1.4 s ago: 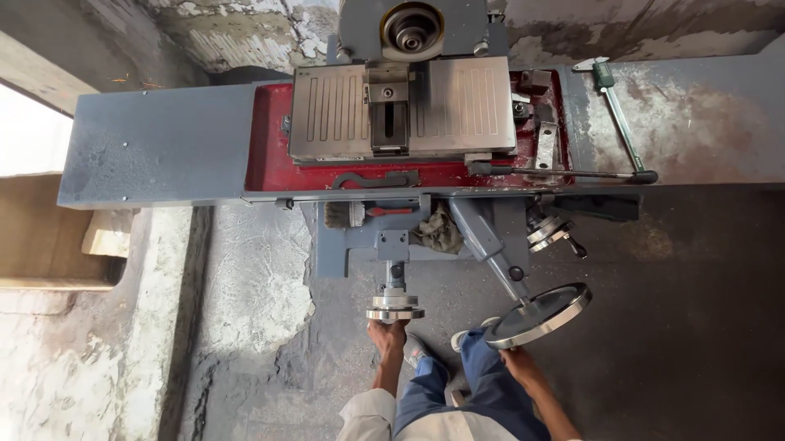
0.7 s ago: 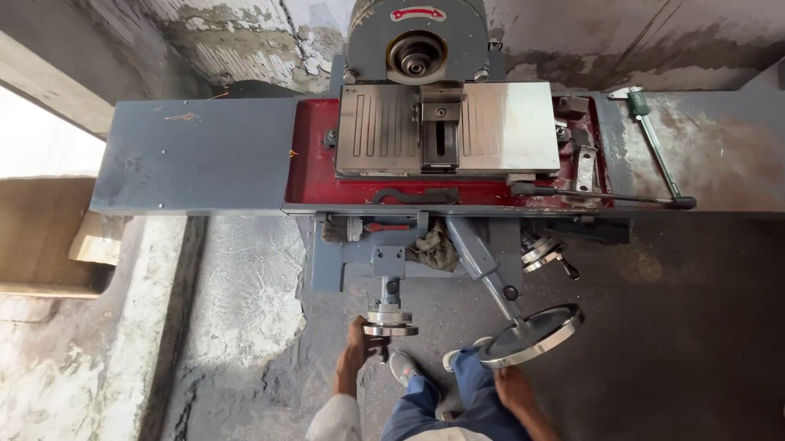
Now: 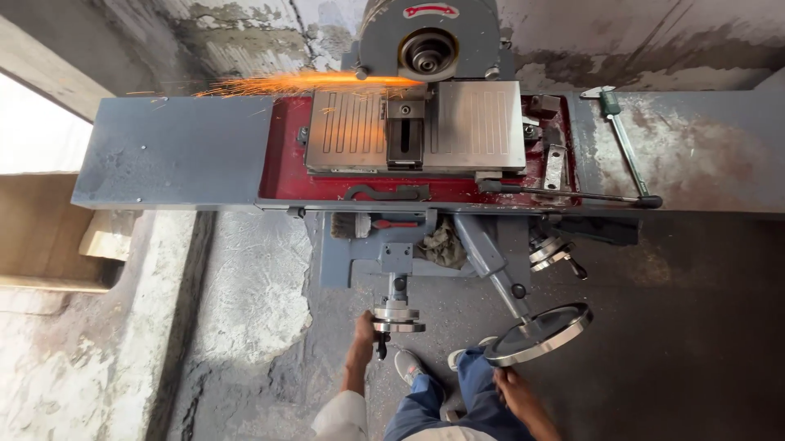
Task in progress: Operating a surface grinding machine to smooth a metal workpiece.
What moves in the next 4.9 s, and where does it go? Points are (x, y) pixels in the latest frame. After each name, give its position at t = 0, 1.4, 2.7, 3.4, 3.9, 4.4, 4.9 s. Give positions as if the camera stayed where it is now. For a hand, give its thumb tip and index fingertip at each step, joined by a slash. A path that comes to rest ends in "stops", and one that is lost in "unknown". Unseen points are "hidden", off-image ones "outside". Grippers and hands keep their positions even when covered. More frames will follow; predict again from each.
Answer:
large chrome-rimmed handwheel: (538, 334) (525, 325) (523, 326) (524, 325) (530, 333) (528, 322) (530, 326)
medium chrome cross-feed handwheel: (397, 325) (386, 319) (383, 318) (384, 317) (389, 325) (387, 317) (390, 317)
left hand: (372, 312)/(383, 322) (363, 316)/(395, 318) (417, 327)/(393, 316) (411, 324)/(393, 313) (397, 329)/(385, 325) (351, 315)/(363, 318) (350, 307)/(360, 309)
right hand: (500, 367)/(499, 385) (532, 358)/(529, 375) (554, 324)/(558, 315) (494, 366)/(491, 382) (499, 368)/(500, 360) (573, 328)/(576, 339) (495, 363)/(495, 385)

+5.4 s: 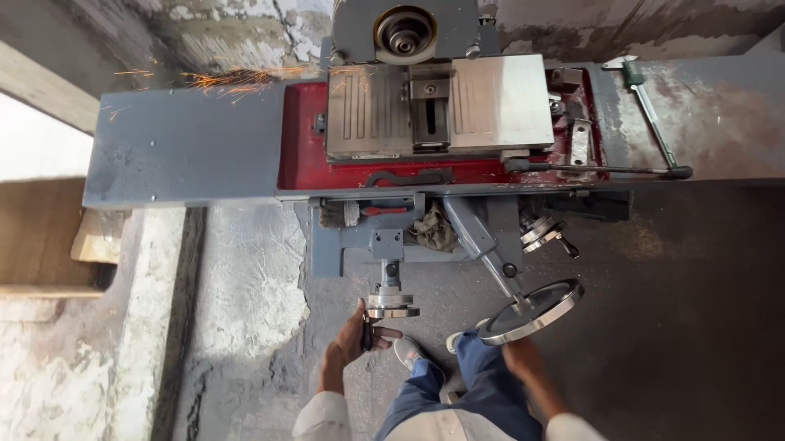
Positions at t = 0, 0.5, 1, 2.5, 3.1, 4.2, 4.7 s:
left hand: (359, 300)/(392, 314) (368, 301)/(403, 306) (412, 305)/(406, 306) (388, 315)/(363, 311) (366, 320)/(354, 314) (418, 314)/(423, 333) (387, 316)/(393, 327)
right hand: (504, 340)/(505, 333) (585, 310)/(585, 316) (492, 347)/(491, 364) (475, 344)/(480, 363) (492, 350)/(495, 345) (549, 349)/(541, 352) (490, 363)/(488, 351)

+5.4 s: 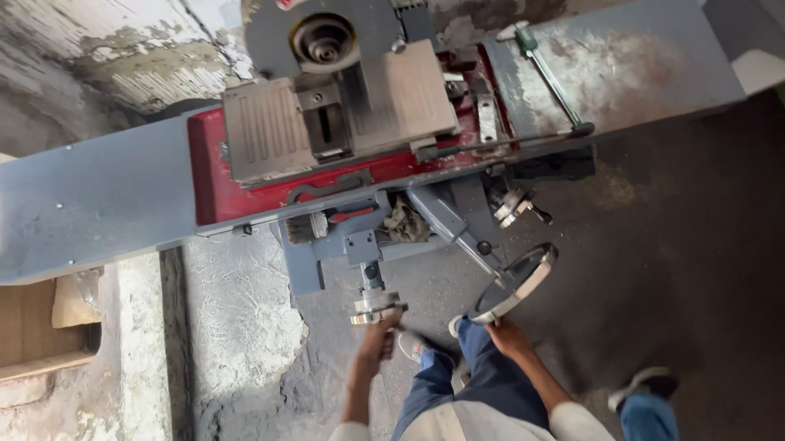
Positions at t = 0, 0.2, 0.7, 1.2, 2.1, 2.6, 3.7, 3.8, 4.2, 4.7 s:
left hand: (394, 313)/(402, 331) (407, 299)/(417, 327) (414, 303)/(422, 329) (400, 323)/(378, 309) (383, 333)/(340, 323) (403, 304)/(368, 314) (382, 328)/(340, 314) (372, 332)/(346, 312) (361, 326)/(351, 320) (411, 316)/(364, 317)
right hand: (485, 321)/(492, 321) (490, 335)/(498, 353) (486, 348)/(486, 334) (549, 284)/(557, 292) (506, 304)/(512, 297) (544, 276)/(550, 279) (488, 317)/(491, 314) (484, 334)/(486, 331) (561, 269)/(569, 277) (481, 320)/(488, 332)

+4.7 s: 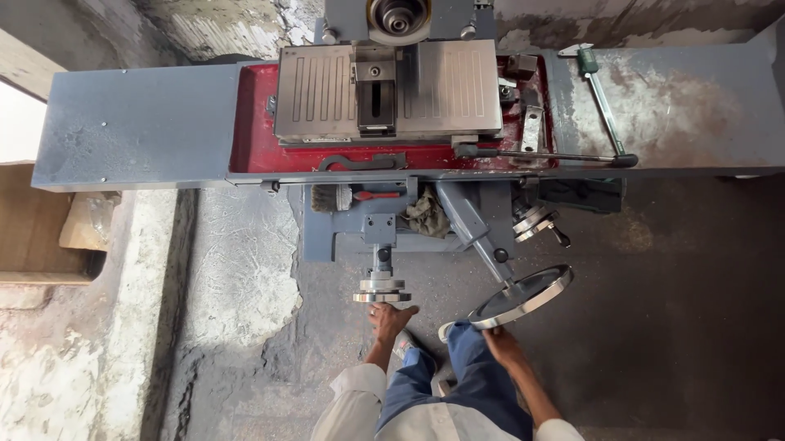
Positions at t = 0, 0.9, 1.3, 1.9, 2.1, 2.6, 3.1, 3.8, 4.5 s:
large chrome-rimmed handwheel: (521, 298) (520, 308) (519, 304) (519, 302) (527, 306) (521, 302) (524, 303) (524, 314) (533, 316)
medium chrome cross-feed handwheel: (381, 295) (380, 302) (381, 298) (383, 300) (388, 299) (382, 301) (384, 300) (383, 310) (392, 308)
left hand: (416, 309)/(369, 301) (361, 294)/(407, 310) (374, 295)/(408, 311) (366, 314)/(359, 308) (395, 321)/(353, 303) (422, 301)/(379, 311) (352, 295)/(373, 313) (417, 321)/(398, 312) (360, 307)/(384, 326)
right hand: (484, 327)/(488, 340) (513, 318)/(522, 312) (495, 343)/(489, 361) (578, 295)/(577, 304) (513, 322)/(511, 316) (571, 296)/(575, 296) (488, 333)/(489, 345) (484, 359)/(481, 344) (498, 340)/(501, 340)

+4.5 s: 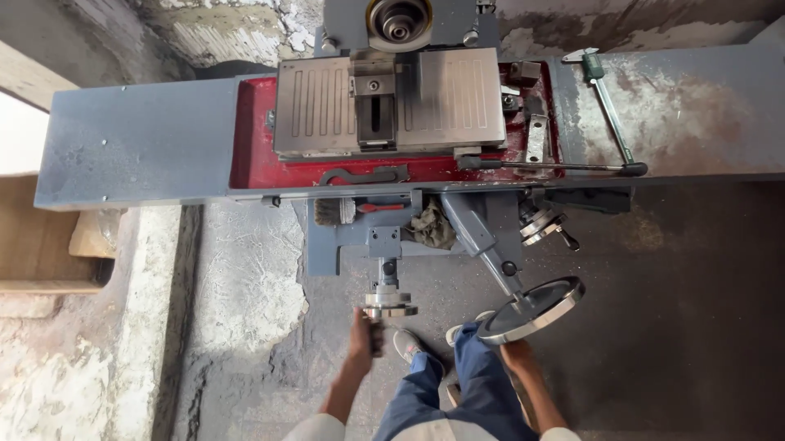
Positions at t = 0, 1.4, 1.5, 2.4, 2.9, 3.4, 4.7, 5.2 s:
large chrome-rimmed handwheel: (531, 311) (486, 332) (486, 332) (486, 332) (486, 332) (511, 325) (530, 314) (530, 317)
medium chrome cross-feed handwheel: (389, 309) (346, 335) (345, 341) (341, 346) (341, 342) (368, 329) (383, 315) (381, 316)
small chrome handwheel with black handle: (542, 228) (512, 232) (512, 235) (505, 226) (528, 227) stops
left hand: (356, 309)/(381, 327) (310, 335)/(328, 354) (308, 338)/(327, 358) (303, 345)/(323, 366) (306, 343)/(325, 361) (334, 324)/(346, 342) (377, 325)/(393, 317) (396, 327)/(393, 318)
right hand: (497, 336)/(501, 336) (516, 251)/(543, 223) (512, 254)/(534, 231) (482, 267)/(524, 238) (522, 271)/(524, 268) (540, 347)/(530, 374) (575, 306)/(576, 305) (529, 324)/(534, 312)

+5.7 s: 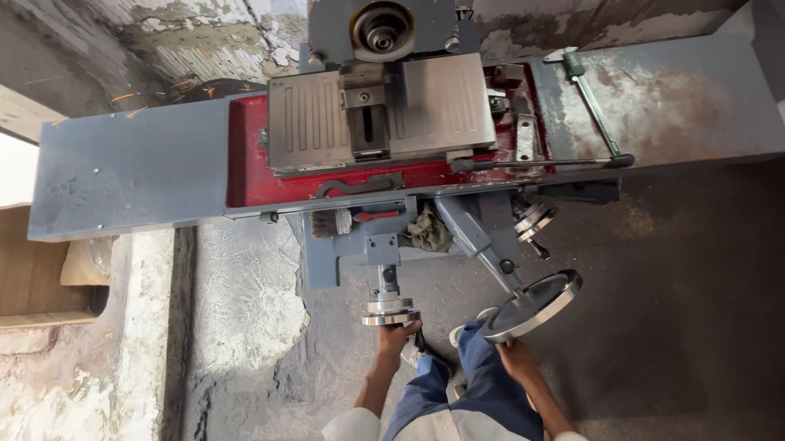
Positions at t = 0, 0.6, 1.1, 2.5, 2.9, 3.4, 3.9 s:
left hand: (422, 325)/(412, 314) (420, 328)/(414, 318) (400, 318)/(399, 315) (360, 311)/(366, 307) (356, 304)/(367, 311) (353, 301)/(388, 317) (371, 312)/(387, 316)
right hand: (498, 339)/(502, 337) (532, 318)/(534, 317) (580, 297)/(585, 299) (550, 303)/(558, 301) (486, 338)/(490, 345) (576, 287)/(574, 290) (511, 330)/(508, 315)

